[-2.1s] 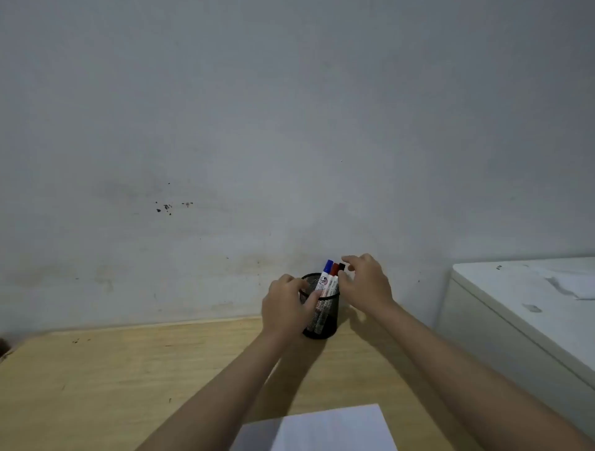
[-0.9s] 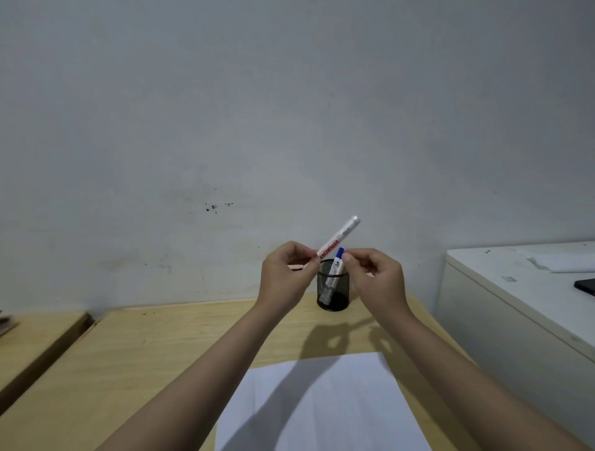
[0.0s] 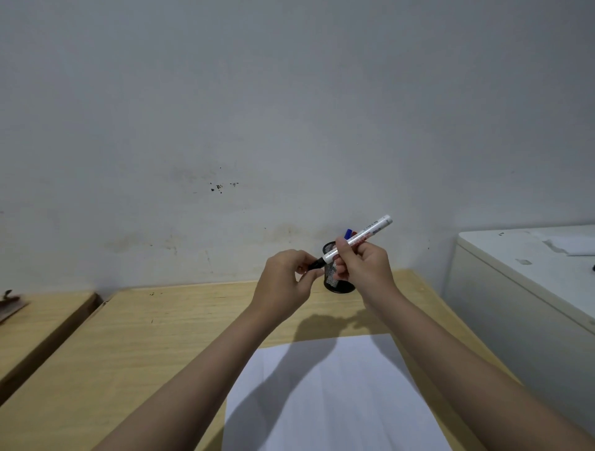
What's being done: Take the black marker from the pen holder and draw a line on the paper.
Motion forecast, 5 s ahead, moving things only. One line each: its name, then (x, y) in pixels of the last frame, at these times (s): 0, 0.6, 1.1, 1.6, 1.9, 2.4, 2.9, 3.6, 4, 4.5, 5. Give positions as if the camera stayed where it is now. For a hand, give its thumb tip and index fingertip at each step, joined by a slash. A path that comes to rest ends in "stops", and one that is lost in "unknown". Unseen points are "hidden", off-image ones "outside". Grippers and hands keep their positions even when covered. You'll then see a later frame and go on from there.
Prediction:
black marker: (351, 242) (364, 253) (343, 272) (254, 317) (246, 326) (239, 328) (238, 329) (290, 301) (341, 298) (352, 300) (347, 292)
black marker cap: (316, 264) (288, 315) (287, 315) (287, 315) (287, 315) (287, 315) (287, 315) (287, 315) (294, 314) (312, 302) (313, 292)
left hand: (321, 269)/(319, 264) (287, 315)/(290, 313) (285, 317)/(279, 302) (247, 366)/(236, 353) (245, 364)/(234, 352) (241, 366)/(234, 353) (237, 363)/(232, 352) (266, 323)/(255, 317) (294, 313)/(294, 310) (308, 304)/(312, 298) (311, 294)/(314, 288)
right hand: (338, 236)/(336, 252) (356, 251)/(354, 265) (327, 276)/(332, 283) (245, 315)/(257, 322) (249, 327)/(261, 335) (243, 332)/(256, 337) (242, 336)/(255, 339) (302, 286)/(312, 298) (333, 287)/(345, 301) (334, 283)/(349, 300) (328, 270)/(335, 288)

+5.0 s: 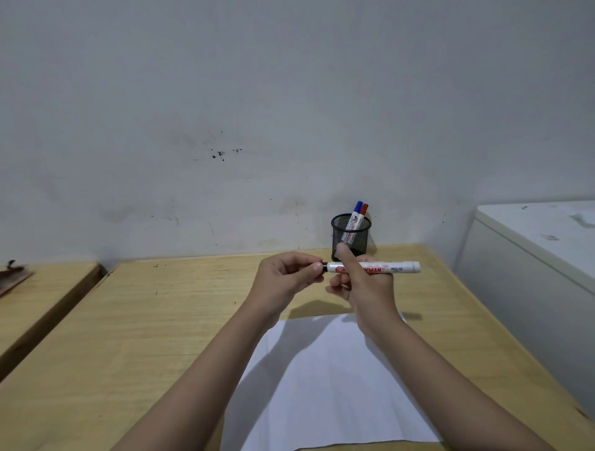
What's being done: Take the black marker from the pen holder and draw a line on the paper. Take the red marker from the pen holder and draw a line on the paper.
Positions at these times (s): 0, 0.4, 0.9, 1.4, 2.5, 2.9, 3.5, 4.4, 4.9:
black marker: (367, 268) (344, 248) (372, 191) (358, 230) stops
red marker: (356, 228) (356, 228) (356, 228) (356, 228) (335, 208) (357, 223) (359, 233) (357, 252) (305, 287)
black marker cap: (323, 267) (319, 236) (386, 162) (369, 209) stops
red marker cap: (364, 209) (364, 209) (364, 209) (364, 209) (363, 230) (343, 239) (310, 253) (256, 295) (259, 299)
left hand: (320, 268)/(323, 263) (318, 233)/(318, 228) (349, 220)/(339, 216) (348, 223)/(338, 222) (349, 214)/(346, 205) (335, 247)/(331, 240) (313, 257)/(315, 246) (259, 299)/(258, 300) (251, 337)/(245, 316)
right hand: (339, 244)/(346, 263) (332, 251)/(335, 233) (376, 180)/(390, 157) (356, 222)/(373, 202) (362, 236)/(370, 236) (353, 219)/(351, 232) (321, 236)/(318, 250) (318, 260)/(318, 268) (268, 293)/(282, 292)

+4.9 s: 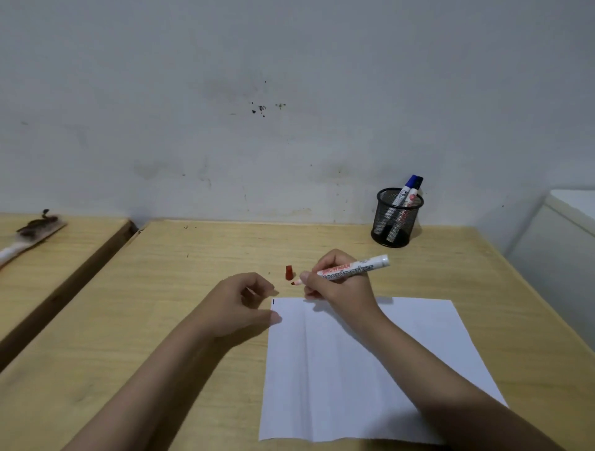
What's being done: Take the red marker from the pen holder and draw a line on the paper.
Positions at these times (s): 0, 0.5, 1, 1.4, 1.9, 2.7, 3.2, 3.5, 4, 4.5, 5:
red marker: (341, 271) (301, 291) (300, 291) (299, 291) (329, 279) (431, 277) (464, 281) (450, 265) (398, 240) (448, 167) (411, 199)
red marker cap: (289, 272) (289, 272) (289, 272) (289, 272) (289, 272) (326, 256) (368, 264) (367, 249) (364, 227) (461, 147) (417, 186)
left hand: (279, 318)/(273, 296) (266, 333)/(263, 307) (266, 332)/(265, 304) (267, 330)/(264, 302) (267, 330)/(264, 306) (325, 259)/(327, 250) (377, 270)/(379, 265) (374, 249)/(374, 243) (380, 220)/(359, 207) (385, 207)/(369, 194) (392, 204)/(376, 205)
right hand: (302, 274)/(318, 275) (275, 283)/(288, 293) (277, 286)/(289, 295) (278, 288)/(290, 295) (307, 256)/(315, 272) (394, 244)/(394, 264) (408, 244)/(413, 272) (409, 229)/(391, 256) (378, 248)/(384, 232) (450, 154)/(467, 136) (409, 195)/(418, 179)

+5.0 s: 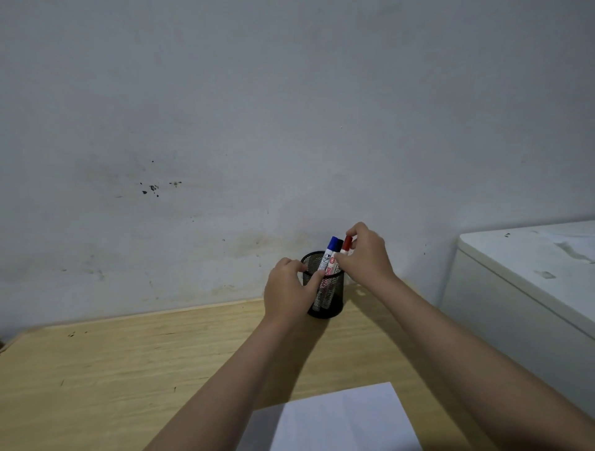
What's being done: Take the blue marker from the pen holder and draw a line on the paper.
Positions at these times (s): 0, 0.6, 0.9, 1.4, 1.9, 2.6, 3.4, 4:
blue marker: (323, 265) (322, 265) (318, 267) (321, 253) (333, 266) (339, 298) (361, 309) (320, 358)
blue marker cap: (334, 244) (332, 241) (324, 245) (355, 257) (295, 325) (266, 347) (203, 380) (201, 394)
left hand: (322, 268)/(308, 270) (323, 268)/(308, 271) (322, 268)/(307, 270) (331, 260)/(332, 245) (318, 305)/(304, 300) (275, 354)/(269, 347) (207, 388)/(212, 387) (180, 434)/(176, 399)
right hand: (340, 255)/(347, 237) (326, 241)/(335, 239) (321, 245)/(324, 240) (354, 258)/(357, 254) (351, 271)/(353, 267) (304, 299)/(301, 307) (327, 307)/(327, 326) (268, 360)/(278, 367)

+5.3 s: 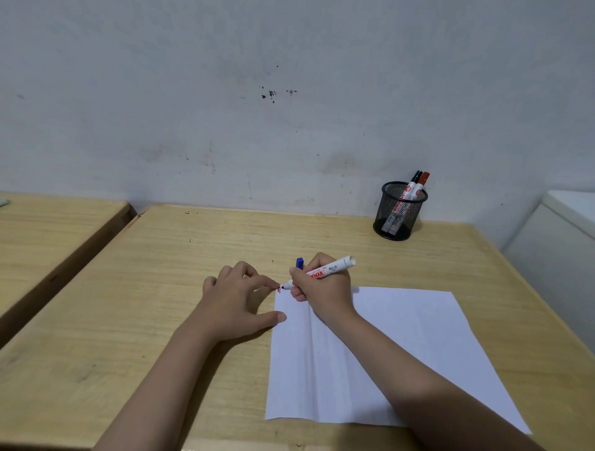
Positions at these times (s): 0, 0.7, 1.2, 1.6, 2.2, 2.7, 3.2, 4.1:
blue marker: (319, 273) (352, 267) (352, 261) (392, 230) (432, 225) (392, 204) (388, 217) (426, 185)
blue marker cap: (299, 263) (299, 263) (305, 258) (320, 223) (373, 225) (343, 201) (370, 197) (440, 162)
left hand: (285, 316)/(280, 283) (294, 289)/(284, 274) (304, 257)/(303, 252) (316, 222)/(318, 219) (369, 221)/(372, 222) (338, 200)/(339, 195) (380, 197)/(380, 188) (408, 188)/(390, 192)
right hand: (293, 270)/(307, 276) (335, 244)/(337, 255) (340, 242)/(335, 253) (373, 208)/(375, 228) (407, 204)/(408, 228) (406, 185)/(388, 226) (385, 223)/(390, 199) (433, 171)/(440, 156)

